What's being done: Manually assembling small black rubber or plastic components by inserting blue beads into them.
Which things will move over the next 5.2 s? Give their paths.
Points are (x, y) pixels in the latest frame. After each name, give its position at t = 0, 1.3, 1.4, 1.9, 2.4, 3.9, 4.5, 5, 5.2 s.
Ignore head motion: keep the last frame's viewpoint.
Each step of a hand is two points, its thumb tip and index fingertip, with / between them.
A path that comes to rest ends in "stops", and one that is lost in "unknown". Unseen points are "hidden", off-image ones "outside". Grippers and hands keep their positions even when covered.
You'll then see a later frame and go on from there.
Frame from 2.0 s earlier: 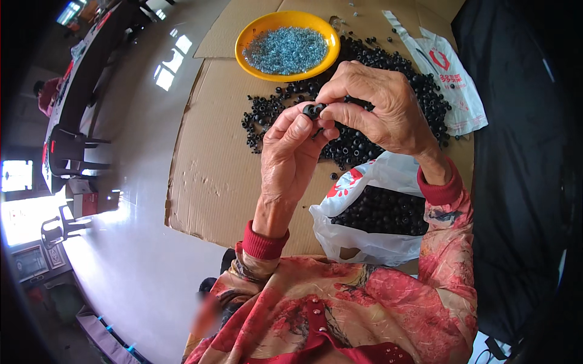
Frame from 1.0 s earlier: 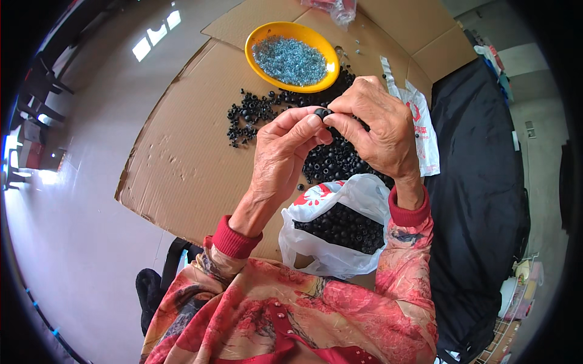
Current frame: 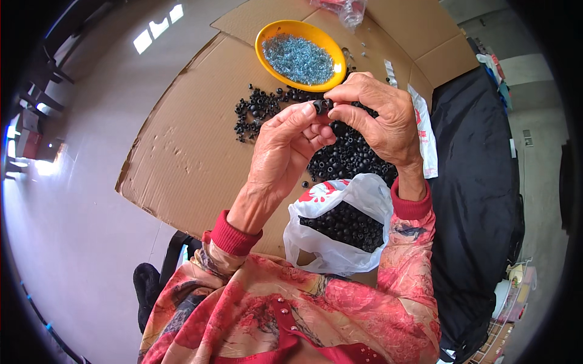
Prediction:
black round socket piece: (319, 106) (323, 110) (323, 111) (325, 119) (322, 118) hidden hidden hidden hidden
left hand: (303, 107)/(321, 107) (305, 112)/(319, 108) (306, 112)/(320, 108) (308, 126)/(319, 120) (306, 120)/(319, 116) (271, 153)/(269, 147) (302, 172)/(302, 160) stops
right hand: (333, 111)/(334, 98) (330, 121)/(333, 98) (330, 121)/(334, 98) (331, 127)/(335, 108) (327, 130)/(335, 104) (309, 123)/(308, 123) (306, 131)/(305, 130) stops

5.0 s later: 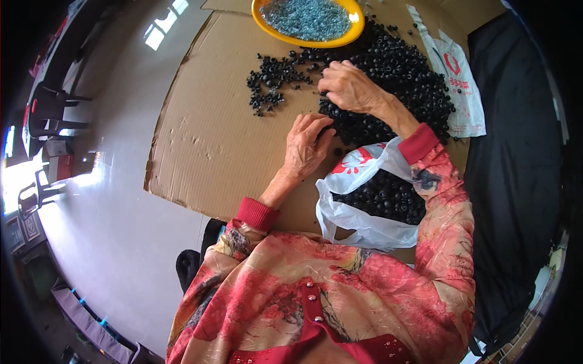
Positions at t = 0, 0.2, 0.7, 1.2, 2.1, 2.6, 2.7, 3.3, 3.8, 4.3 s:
black round socket piece: hidden hidden (331, 86) (321, 98) (282, 128) (273, 124) (272, 124) (260, 93) (317, 72) (331, 77)
tiny blue bead: hidden hidden hidden hidden hidden hidden hidden (286, 83) (331, 66) (341, 72)
left hand: (331, 131)/(331, 120) (334, 133)/(332, 122) (317, 90)/(334, 79) (306, 93)/(326, 92) (279, 133)/(282, 130) (267, 127)/(273, 125) (267, 127)/(272, 124) (249, 100)/(267, 90) (302, 78)/(316, 66) (317, 81)/(332, 71)
right hand: (332, 92)/(328, 90) (329, 93)/(328, 89) (335, 90)/(338, 79) (331, 110)/(321, 89) (292, 101)/(291, 99) (290, 99)/(292, 94) (288, 99)/(290, 93) (289, 84)/(288, 76) (342, 65)/(338, 52) (347, 81)/(348, 63)

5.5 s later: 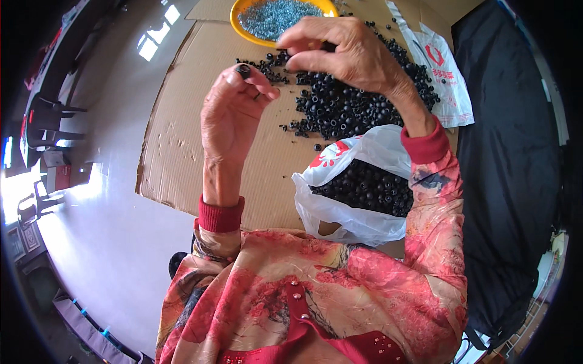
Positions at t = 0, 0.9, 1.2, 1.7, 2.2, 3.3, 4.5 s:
black round socket piece: (243, 71) (243, 83) (257, 78) (271, 81) (269, 80) (283, 80) (285, 71)
small black plug: hidden hidden (289, 67) (282, 75) (279, 74) (287, 78) (290, 65)
left hand: (226, 75)/(247, 72) (230, 88)/(243, 85) (245, 83)/(258, 77) (259, 86)/(276, 76) (253, 85)/(276, 75) (271, 87)/(282, 76) (271, 78)/(283, 67)
right hand: (291, 64)/(289, 48) (293, 101)/(293, 101) (293, 72)/(287, 61) (291, 80)/(286, 68) (288, 81)/(287, 71) (303, 81)/(295, 69) (296, 65)/(298, 53)

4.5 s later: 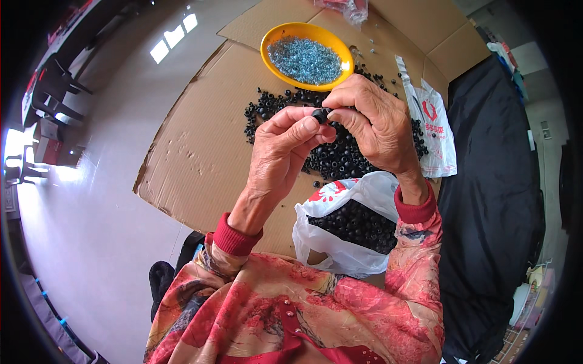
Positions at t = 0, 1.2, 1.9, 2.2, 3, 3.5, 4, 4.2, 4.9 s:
black round socket piece: (319, 116) (318, 110) (314, 112) (317, 111) (332, 119) stops
left hand: (308, 118)/(317, 111) (308, 114)/(315, 108) (298, 112)/(311, 110) (303, 112)/(315, 107) (316, 119)/(327, 113) (320, 120)/(332, 114) stops
right hand: (331, 113)/(336, 105) (329, 106)/(332, 99) (326, 108)/(328, 102) (325, 122)/(331, 100) (338, 127)/(342, 103) (338, 127)/(346, 106) (341, 128)/(349, 106) (340, 132)/(349, 109) (340, 131)/(348, 113)

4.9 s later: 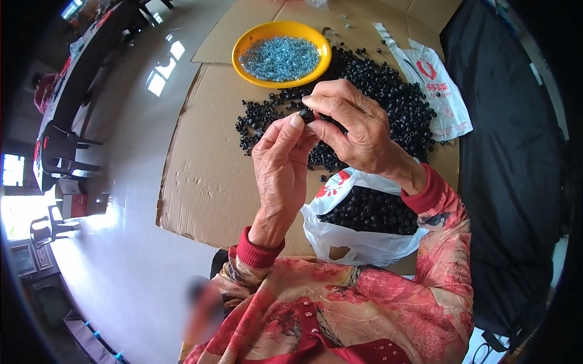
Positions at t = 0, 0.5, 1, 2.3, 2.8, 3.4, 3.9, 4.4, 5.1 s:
black round socket piece: hidden hidden hidden hidden hidden hidden (253, 124) (265, 139) (267, 149)
left hand: (290, 121)/(302, 115) (293, 124)/(302, 117) (291, 121)/(303, 113) (331, 224)/(322, 198) (319, 227)/(327, 219) (271, 172)/(272, 170) (250, 147)/(255, 140) (254, 140)/(268, 136) (267, 152)/(272, 140)
right hand: (313, 125)/(312, 105) (311, 129)/(308, 116) (309, 127)/(308, 102) (329, 130)/(329, 118) (312, 109)/(311, 106) (259, 126)/(265, 120) (259, 128)/(251, 118) (271, 144)/(262, 131) (275, 152)/(257, 142)

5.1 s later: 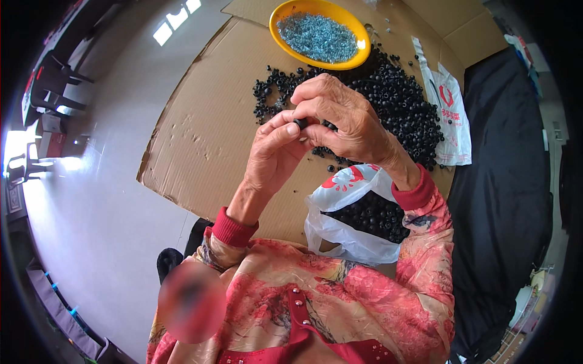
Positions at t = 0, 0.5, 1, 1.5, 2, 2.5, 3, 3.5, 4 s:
black round socket piece: (300, 124) (299, 143) (268, 138) (269, 138) (274, 123) (285, 125) (317, 168) (299, 147) (298, 149)
left hand: (296, 127)/(305, 116) (293, 141)/(302, 138) (262, 140)/(270, 137) (263, 139)/(271, 137) (264, 126)/(276, 119) (275, 126)/(289, 118) (308, 167)/(317, 163) (291, 148)/(299, 145) (291, 148)/(299, 146)
right hand: (307, 129)/(296, 113) (308, 145)/(305, 134) (282, 101)/(277, 97) (285, 109)/(285, 106) (287, 118)/(293, 111) (291, 126)/(297, 121) (327, 174)/(324, 159) (355, 177)/(355, 169) (332, 95)/(331, 92)

